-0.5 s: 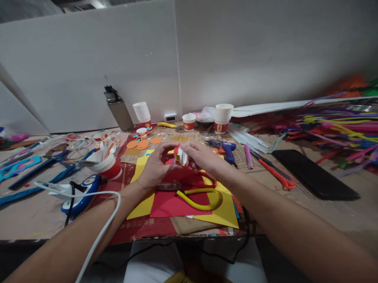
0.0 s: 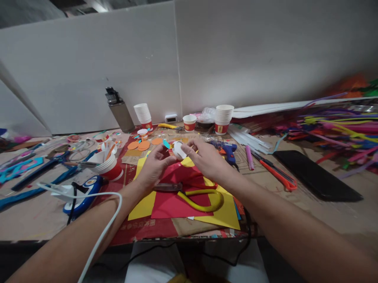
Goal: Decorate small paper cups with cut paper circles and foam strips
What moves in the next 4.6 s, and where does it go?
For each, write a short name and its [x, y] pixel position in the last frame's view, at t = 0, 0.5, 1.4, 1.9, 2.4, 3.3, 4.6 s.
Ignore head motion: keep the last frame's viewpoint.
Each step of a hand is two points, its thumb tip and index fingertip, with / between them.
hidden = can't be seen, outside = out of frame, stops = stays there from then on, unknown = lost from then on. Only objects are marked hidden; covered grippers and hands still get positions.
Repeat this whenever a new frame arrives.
left hand: [178, 156]/[176, 143] [177, 158]/[172, 140] [175, 159]/[171, 141] [175, 160]/[171, 141] [173, 156]/[170, 143] [164, 142]/[173, 145] [165, 143]/[173, 144]
right hand: [181, 146]/[184, 148] [177, 158]/[176, 148] [176, 158]/[175, 146] [176, 158]/[176, 148] [177, 156]/[175, 146] [182, 153]/[180, 156] [182, 155]/[181, 158]

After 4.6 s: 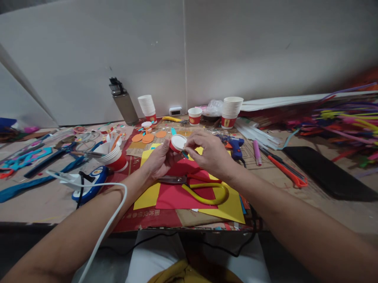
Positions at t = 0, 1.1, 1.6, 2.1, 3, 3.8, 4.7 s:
small red and white paper cup with teal strips: [178, 144] [183, 148] [184, 150] [185, 151] [171, 142] [179, 150] [178, 150]
left hand: [170, 135]/[179, 137] [181, 152]/[184, 137] [179, 152]/[186, 140] [177, 153]/[184, 143] [170, 139]/[171, 133] [182, 145]/[182, 137] [183, 146]/[183, 141]
right hand: [188, 147]/[187, 151] [186, 142]/[184, 136] [185, 142]/[184, 135] [187, 143]/[185, 143] [184, 145]/[182, 140] [187, 145]/[185, 142] [186, 149]/[183, 146]

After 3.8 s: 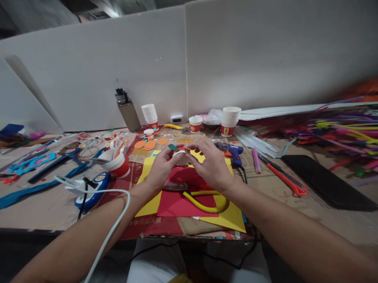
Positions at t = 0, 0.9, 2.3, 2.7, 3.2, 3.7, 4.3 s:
left hand: [183, 153]/[184, 145] [184, 154]/[184, 149] [174, 146]/[180, 143] [179, 149]/[185, 140] [184, 155]/[189, 147] [176, 148]/[184, 147] [184, 155]/[186, 152]

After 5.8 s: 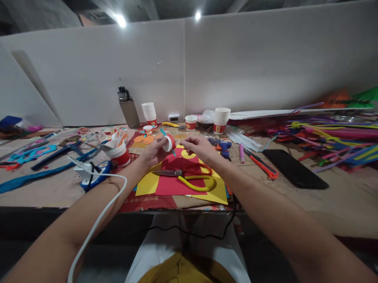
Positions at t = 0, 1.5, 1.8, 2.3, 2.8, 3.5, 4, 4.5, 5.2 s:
small red and white paper cup with teal strips: [168, 143] [152, 126] [158, 129] [163, 134] [163, 134] [164, 134] [165, 135] [154, 125] [171, 145]
large scissors with yellow and red handles: [187, 175] [186, 142] [185, 143] [185, 144] [185, 144] [185, 145] [186, 145] [185, 160] [174, 173]
left hand: [169, 137]/[168, 139] [148, 118]/[151, 119] [155, 122]/[155, 123] [162, 126]/[162, 127] [163, 127]/[162, 127] [163, 127]/[163, 128] [163, 128]/[162, 128] [151, 117]/[155, 118] [177, 144]/[174, 139]
right hand: [181, 142]/[182, 146] [188, 151]/[179, 138] [188, 150]/[181, 134] [187, 151]/[182, 141] [186, 151]/[182, 140] [187, 150]/[182, 140] [187, 150]/[182, 144] [185, 165]/[184, 160] [183, 150]/[183, 150]

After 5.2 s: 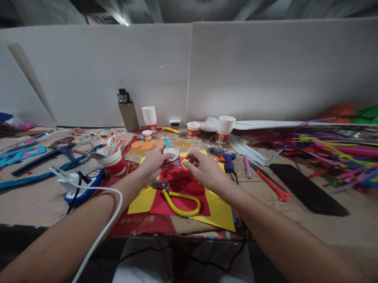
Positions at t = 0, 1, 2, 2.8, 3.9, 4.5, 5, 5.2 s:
small red and white paper cup with teal strips: [171, 154] [180, 157] [177, 163] stops
left hand: [178, 154]/[174, 148] [177, 150]/[181, 150] [177, 157]/[175, 157] [166, 152]/[158, 154] [180, 162]/[175, 167] [187, 181]/[190, 164] [177, 180]/[184, 175] [176, 175]/[182, 171]
right hand: [184, 161]/[184, 161] [186, 154]/[185, 159] [195, 154]/[193, 157] [198, 161]/[191, 165] [185, 178]/[179, 181] [178, 187]/[173, 186] [179, 186]/[166, 182] [180, 182]/[168, 180]

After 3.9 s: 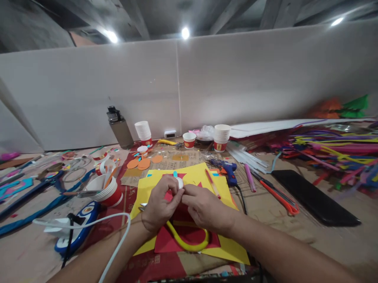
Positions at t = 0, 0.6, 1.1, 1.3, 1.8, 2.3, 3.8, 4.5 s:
left hand: [181, 190]/[175, 195] [191, 213]/[192, 190] [179, 208]/[187, 200] [177, 200]/[184, 195] [180, 201]/[189, 191] [178, 207]/[191, 192] [164, 169]/[162, 174] [168, 174]/[168, 178]
right hand: [187, 204]/[182, 208] [181, 218]/[176, 219] [183, 218]/[168, 216] [183, 214]/[170, 214] [183, 211]/[168, 209] [180, 215]/[172, 215] [222, 155]/[218, 151] [204, 169]/[198, 168]

